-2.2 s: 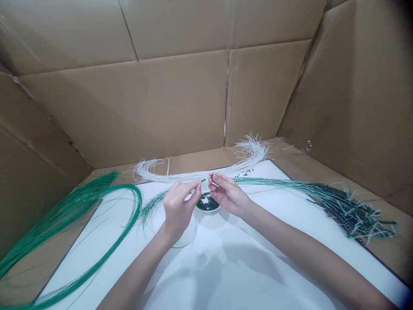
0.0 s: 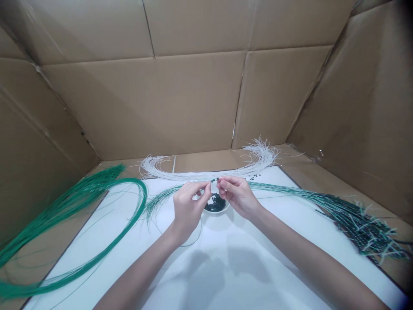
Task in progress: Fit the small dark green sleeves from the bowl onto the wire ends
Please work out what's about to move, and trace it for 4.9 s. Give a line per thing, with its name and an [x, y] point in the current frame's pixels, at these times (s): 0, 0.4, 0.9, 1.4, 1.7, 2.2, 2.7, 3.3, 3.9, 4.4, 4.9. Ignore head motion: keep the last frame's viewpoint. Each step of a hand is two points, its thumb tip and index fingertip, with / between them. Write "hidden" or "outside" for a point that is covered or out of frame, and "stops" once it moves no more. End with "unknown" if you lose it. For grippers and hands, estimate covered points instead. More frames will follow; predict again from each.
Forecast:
right hand: [221, 183]/[218, 181] [218, 184]/[217, 182] [221, 187]/[218, 182] [223, 184]/[222, 181] [224, 183]/[223, 180] [225, 184]/[223, 182] [221, 187]/[220, 186] [219, 185]/[219, 185] [225, 178]/[223, 173] [228, 176]/[226, 172] [227, 178]/[228, 173]

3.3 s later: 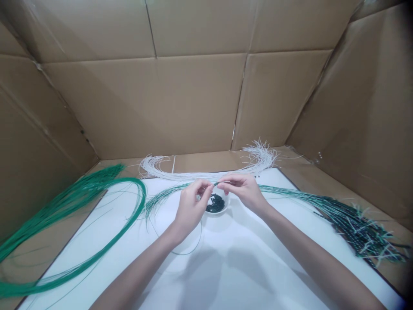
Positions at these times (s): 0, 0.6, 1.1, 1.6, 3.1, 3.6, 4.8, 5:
thin green wire: [192, 252] [191, 247] [191, 247] [191, 246] [187, 240] [187, 238] [188, 234] [189, 233]
small dark green sleeve: [216, 184] [211, 178] [211, 179] [211, 180] [211, 180] [213, 181] [203, 173] [207, 174]
left hand: [212, 188]/[215, 190] [207, 184]/[208, 185] [207, 184]/[209, 187] [207, 185]/[209, 186] [206, 186]/[210, 186] [206, 187]/[211, 187] [198, 178]/[200, 179] [201, 180]/[203, 180]
right hand: [218, 186]/[218, 185] [224, 179]/[222, 173] [227, 177]/[225, 173] [227, 179]/[227, 174] [227, 180]/[223, 177] [228, 179]/[225, 176] [222, 179]/[216, 173] [229, 176]/[227, 167]

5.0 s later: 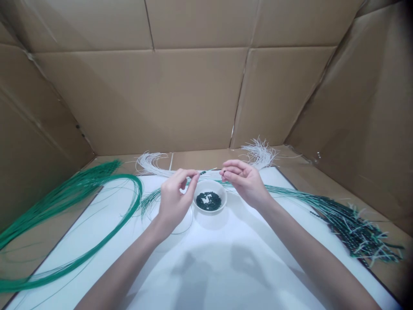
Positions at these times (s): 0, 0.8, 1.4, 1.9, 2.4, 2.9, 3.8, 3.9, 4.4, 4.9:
thin green wire: [183, 232] [186, 229] [185, 229] [185, 229] [185, 230] [186, 234] [182, 241] [181, 240] [184, 241] [182, 252]
small dark green sleeve: [203, 172] [210, 178] [210, 178] [210, 178] [211, 179] [213, 181] hidden hidden hidden hidden
left hand: [197, 178]/[199, 178] [203, 183]/[206, 184] [203, 184]/[206, 184] [203, 185]/[207, 183] [203, 185]/[207, 184] [206, 187]/[211, 188] [204, 187]/[206, 187] [198, 188]/[200, 188] [206, 185]/[208, 189] [197, 177]/[196, 180]
right hand: [225, 174]/[224, 165] [228, 175]/[225, 170] [228, 176]/[225, 170] [225, 175]/[223, 172] [225, 178]/[223, 166] [220, 182]/[218, 172] [218, 183]/[215, 183] [221, 180]/[219, 179] [213, 185]/[210, 180] [212, 204]/[206, 203]

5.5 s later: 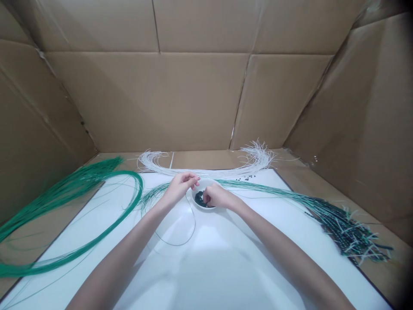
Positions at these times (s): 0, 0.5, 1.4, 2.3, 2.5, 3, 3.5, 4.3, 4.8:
small dark green sleeve: hidden hidden [206, 192] [211, 183] [211, 184] [212, 184] [213, 182] stops
left hand: [200, 179]/[200, 182] [201, 180]/[201, 183] [199, 176]/[200, 179] [203, 183]/[204, 184] [205, 184]/[206, 186] [204, 181]/[204, 190] [204, 180]/[205, 188] [206, 180]/[207, 185] [205, 180]/[207, 184]
right hand: [211, 203]/[205, 206] [210, 195]/[203, 197] [210, 194]/[206, 195] [213, 186]/[210, 185] [214, 187]/[211, 187] [216, 186]/[211, 187] [216, 183]/[212, 184] [216, 180]/[214, 176] [216, 180]/[215, 176]

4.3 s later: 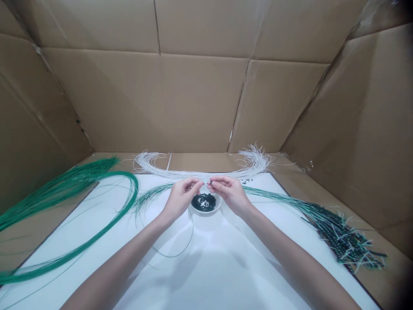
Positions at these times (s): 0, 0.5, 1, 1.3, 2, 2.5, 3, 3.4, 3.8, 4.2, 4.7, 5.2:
right hand: [213, 184]/[211, 180] [213, 184]/[212, 179] [214, 183]/[212, 180] [214, 183]/[212, 179] [213, 183]/[211, 179] [212, 184]/[211, 180] [212, 184]/[211, 182] [212, 185]/[209, 183] [212, 187]/[209, 185] [211, 189]/[207, 187] [212, 186]/[209, 184] [210, 188]/[207, 188]

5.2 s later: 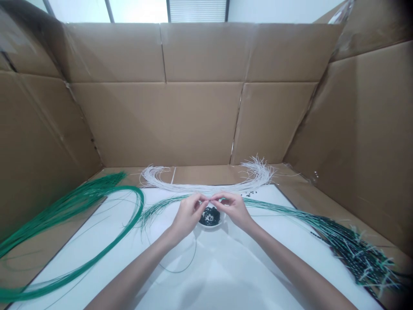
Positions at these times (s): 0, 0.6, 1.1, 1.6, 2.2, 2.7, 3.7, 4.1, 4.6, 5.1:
thin green wire: [180, 272] [180, 271] [180, 274] [180, 268] [180, 265] [179, 262] stops
left hand: [207, 201]/[209, 205] [211, 204]/[210, 203] [206, 202]/[205, 204] [199, 193]/[200, 194] [206, 197]/[209, 197] [205, 197]/[205, 199] [208, 198]/[208, 200] [208, 199]/[210, 202] stops
right hand: [213, 201]/[210, 201] [211, 202]/[209, 202] [213, 199]/[212, 198] [218, 194]/[216, 192] [214, 199]/[212, 198] [216, 198]/[213, 195] [218, 201]/[215, 193] [218, 201]/[217, 198] stops

